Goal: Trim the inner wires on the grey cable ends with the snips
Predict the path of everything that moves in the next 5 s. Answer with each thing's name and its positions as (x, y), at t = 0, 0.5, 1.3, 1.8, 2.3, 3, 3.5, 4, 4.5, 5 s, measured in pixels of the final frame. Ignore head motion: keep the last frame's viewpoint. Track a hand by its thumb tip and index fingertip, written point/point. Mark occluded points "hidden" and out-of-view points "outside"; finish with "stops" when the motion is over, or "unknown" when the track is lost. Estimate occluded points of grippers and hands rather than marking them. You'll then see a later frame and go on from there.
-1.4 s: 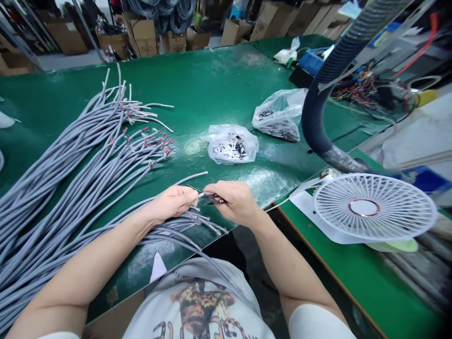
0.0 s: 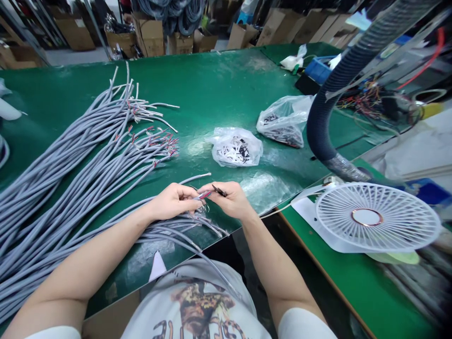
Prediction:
black thread snips: (220, 191) (214, 193) (223, 196) (218, 174) (214, 178) (212, 196) (205, 192) (206, 192) (247, 153) (220, 189)
grey cable with exposed inner wires: (198, 196) (192, 191) (198, 192) (199, 188) (197, 185) (191, 188) (193, 189) (195, 190) (199, 191) (198, 192)
left hand: (204, 203)/(199, 209) (200, 196)/(184, 200) (200, 193)/(203, 189) (198, 193)/(203, 188) (199, 194)/(198, 190) (196, 185)/(191, 186) (198, 186)/(193, 187) (198, 187)/(194, 188) (205, 195)/(203, 188) (202, 195)/(200, 195)
right hand: (206, 192)/(198, 196) (199, 191)/(198, 199) (207, 192)/(206, 200) (202, 179)/(207, 187) (201, 180)/(205, 188) (206, 201)/(206, 190) (204, 198)/(203, 186) (207, 196)/(206, 190) (236, 158)/(236, 154) (202, 190)/(202, 193)

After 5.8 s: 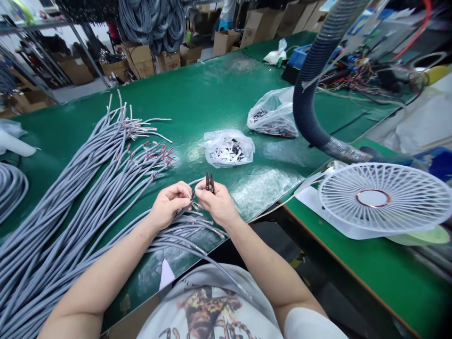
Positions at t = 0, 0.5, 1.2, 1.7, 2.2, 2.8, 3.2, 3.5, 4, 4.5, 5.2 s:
black thread snips: (210, 184) (210, 185) (207, 188) (207, 195) (197, 189) (198, 208) (199, 208) (200, 209) (201, 208) (200, 213) (196, 216)
grey cable with exposed inner wires: (191, 198) (191, 194) (188, 202) (186, 203) (182, 203) (183, 207) (183, 209) (185, 211) (187, 209) (185, 212) (185, 212)
left hand: (193, 201)/(188, 200) (195, 203)/(187, 197) (183, 207)/(186, 210) (189, 209)/(187, 191) (184, 205)/(186, 200) (185, 209)/(190, 200) (184, 211)/(191, 195) (186, 215)/(194, 196) (188, 209)/(191, 205) (189, 209)/(188, 209) (187, 205)/(186, 208)
right hand: (195, 190)/(198, 194) (195, 192)/(196, 196) (192, 195)/(195, 201) (192, 200)/(196, 206) (190, 192)/(192, 200) (192, 210)/(186, 211) (193, 214)/(191, 218) (194, 215)/(195, 220) (194, 213)/(197, 216) (192, 216)/(200, 222) (191, 219)/(198, 225)

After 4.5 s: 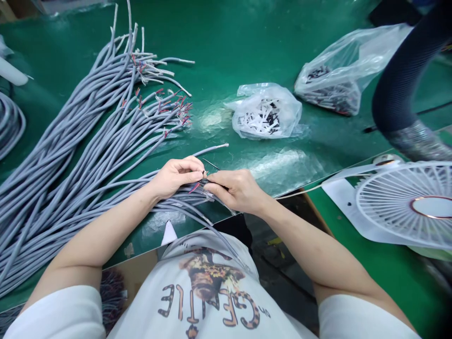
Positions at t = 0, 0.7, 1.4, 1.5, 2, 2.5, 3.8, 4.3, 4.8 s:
black thread snips: (215, 184) (210, 185) (287, 183) (288, 184) (235, 175) (233, 168) (281, 217) (273, 222) (269, 217)
grey cable with exposed inner wires: (199, 180) (199, 179) (199, 186) (199, 186) (194, 185) (202, 178) (192, 148) stops
left hand: (205, 177)/(203, 177) (204, 172)/(200, 176) (259, 104)/(253, 98) (225, 134)/(221, 133) (200, 188)/(203, 186) (200, 183)/(205, 177) (238, 183)/(241, 176) (234, 195)/(250, 183) (233, 192)/(246, 182)
right hand: (206, 185)/(212, 193) (204, 188)/(210, 195) (271, 178)/(259, 178) (271, 180)/(258, 182) (218, 180)/(217, 184) (214, 166)/(214, 177) (278, 201)/(264, 165) (270, 206)/(262, 167) (267, 201)/(257, 163)

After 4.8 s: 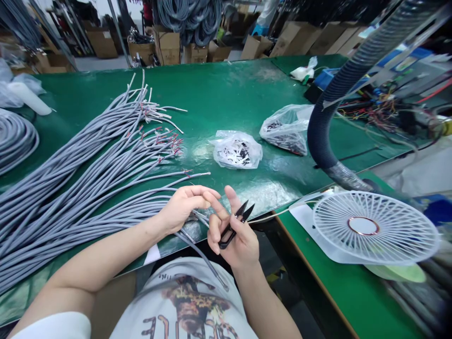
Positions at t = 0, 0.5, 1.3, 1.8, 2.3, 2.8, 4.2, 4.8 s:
black thread snips: (235, 226) (236, 222) (236, 220) (235, 220) (228, 219) (222, 217) (225, 213) (226, 212)
left hand: (209, 205)/(219, 198) (208, 203)/(218, 196) (211, 203)/(218, 193) (209, 198)/(211, 190) (211, 189)/(210, 193) stops
right hand: (232, 212)/(227, 185) (232, 211)/(228, 184) (233, 205)/(227, 182) (232, 208)/(230, 184) (226, 208)/(228, 184) (217, 211)/(221, 186) (224, 200)/(222, 179) (223, 203)/(223, 179)

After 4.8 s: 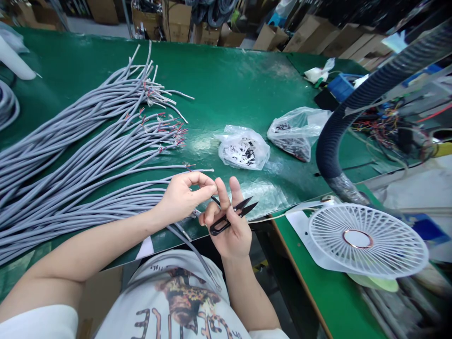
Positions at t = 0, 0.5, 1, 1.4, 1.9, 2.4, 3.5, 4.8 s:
black thread snips: (232, 217) (227, 217) (227, 220) (229, 215) (238, 185) (234, 182) stops
thin black-handled pick: hidden hidden hidden hidden (210, 194) (206, 188) (236, 203) (284, 228)
grey cable with shielded end: hidden hidden hidden hidden hidden (170, 182) (157, 181) (183, 186)
left hand: (219, 186)/(213, 191) (209, 188)/(207, 192) (204, 190)/(206, 192) (213, 186)/(206, 188) (193, 166)/(190, 159) (172, 177)/(170, 176) (153, 183)/(148, 182) (186, 191)/(187, 190)
right hand: (230, 206)/(231, 179) (215, 209)/(223, 184) (214, 211)/(214, 184) (226, 202)/(217, 178) (230, 184)/(227, 173) (213, 192)/(211, 190) (234, 203)/(229, 201) (265, 214)/(256, 212)

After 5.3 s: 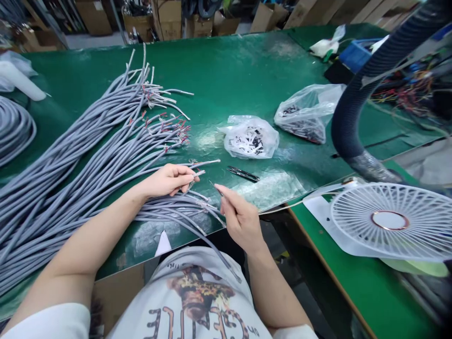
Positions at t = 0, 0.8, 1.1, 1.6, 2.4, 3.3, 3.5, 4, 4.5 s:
thin black-handled pick: (218, 190) (199, 174) (199, 173) (195, 171) (194, 170) (197, 170) (196, 172) (194, 171) (193, 166)
grey cable with shielded end: (196, 175) (194, 173) (193, 174) (189, 168) (190, 169) (189, 167) (189, 167) (191, 170) (187, 167)
left hand: (197, 178)/(198, 183) (194, 175)/(198, 181) (192, 176)/(192, 184) (190, 170)/(193, 178) (190, 171)/(193, 178) (188, 169)/(190, 173) (188, 169)/(191, 170) (188, 172)/(192, 172) (188, 168)/(187, 174)
right hand: (225, 201)/(214, 187) (213, 189)/(203, 177) (209, 186)/(201, 178) (210, 185)/(201, 178) (208, 185)/(199, 178) (211, 183)/(203, 179) (209, 184)/(202, 179) (206, 181)/(198, 178) (210, 178)/(202, 176)

